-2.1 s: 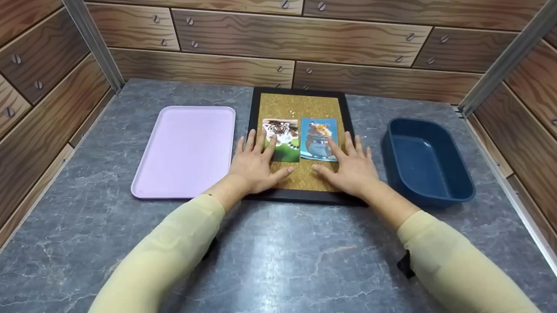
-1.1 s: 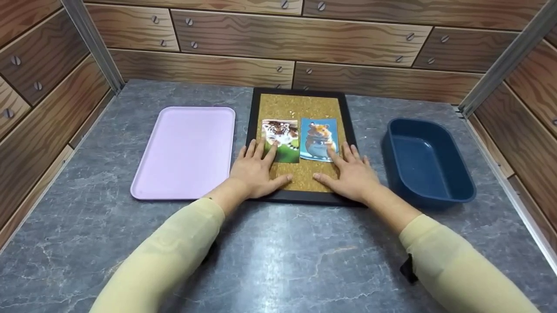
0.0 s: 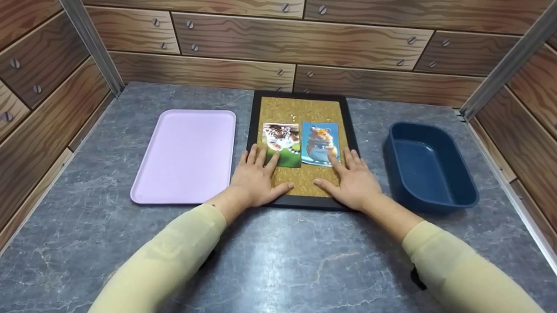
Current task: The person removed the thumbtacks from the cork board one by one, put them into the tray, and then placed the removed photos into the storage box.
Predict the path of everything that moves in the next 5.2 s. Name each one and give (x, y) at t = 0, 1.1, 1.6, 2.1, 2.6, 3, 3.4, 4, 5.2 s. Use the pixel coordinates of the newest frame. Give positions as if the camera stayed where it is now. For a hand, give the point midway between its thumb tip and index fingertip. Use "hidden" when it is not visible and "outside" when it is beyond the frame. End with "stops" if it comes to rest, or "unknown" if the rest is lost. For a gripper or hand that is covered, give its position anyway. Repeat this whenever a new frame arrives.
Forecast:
black-framed cork board: hidden (302, 155) (302, 157) (301, 160) (302, 163) (302, 166) hidden hidden (302, 170)
hamster photo: hidden (321, 151) (322, 154) (322, 157) (323, 160) (323, 163) hidden hidden (324, 168)
tiger cub photo: hidden (281, 152) (281, 155) (282, 158) (282, 162) (282, 164) hidden hidden (281, 165)

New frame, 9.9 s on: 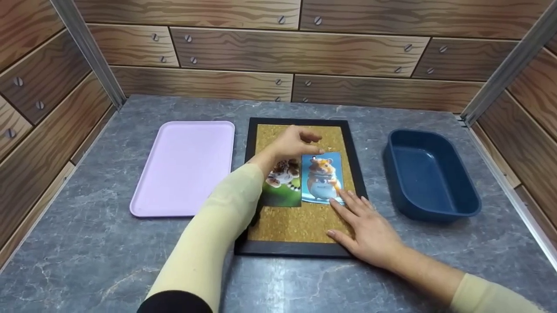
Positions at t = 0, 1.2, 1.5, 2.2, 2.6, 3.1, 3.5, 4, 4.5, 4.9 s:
left hand: (329, 149) (326, 158) (325, 161) stops

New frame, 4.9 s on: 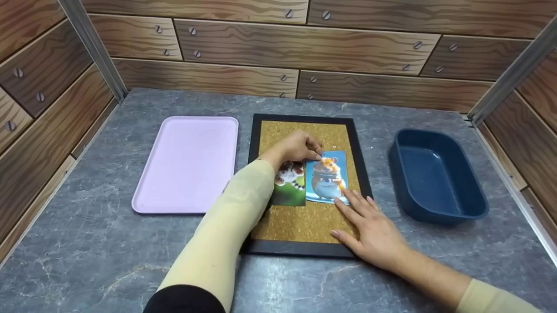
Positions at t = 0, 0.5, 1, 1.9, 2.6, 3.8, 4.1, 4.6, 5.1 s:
small metal thumbtack: (321, 155) (322, 155) (323, 154) (310, 136) (283, 120) (229, 108) (217, 112) (204, 119) (200, 133)
left hand: (327, 162) (328, 162) (329, 161) (316, 141) (291, 127) (239, 116) (227, 118) (215, 125) (211, 137)

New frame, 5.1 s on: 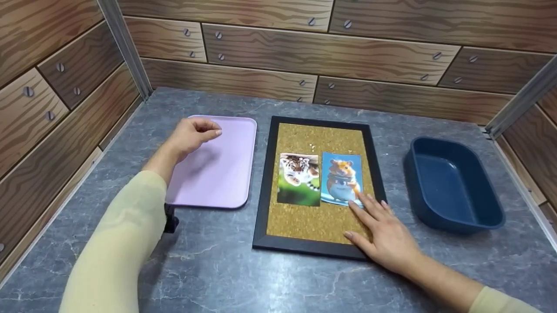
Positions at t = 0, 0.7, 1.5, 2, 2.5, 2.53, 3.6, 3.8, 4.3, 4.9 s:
small metal thumbtack: (221, 131) (218, 143) (221, 153) (222, 155) (223, 159) stops
left hand: (231, 136) (229, 148) (231, 157) (231, 159) (233, 162) (233, 162) (234, 158) (233, 155) (234, 146) (255, 133)

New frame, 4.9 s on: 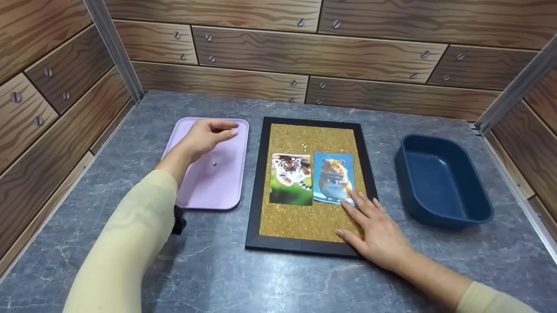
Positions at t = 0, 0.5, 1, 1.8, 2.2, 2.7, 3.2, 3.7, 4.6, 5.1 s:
left hand: (247, 134) (271, 131) (292, 132) (317, 143) (325, 147) (329, 150) (329, 153) (330, 155) (334, 152) (336, 150)

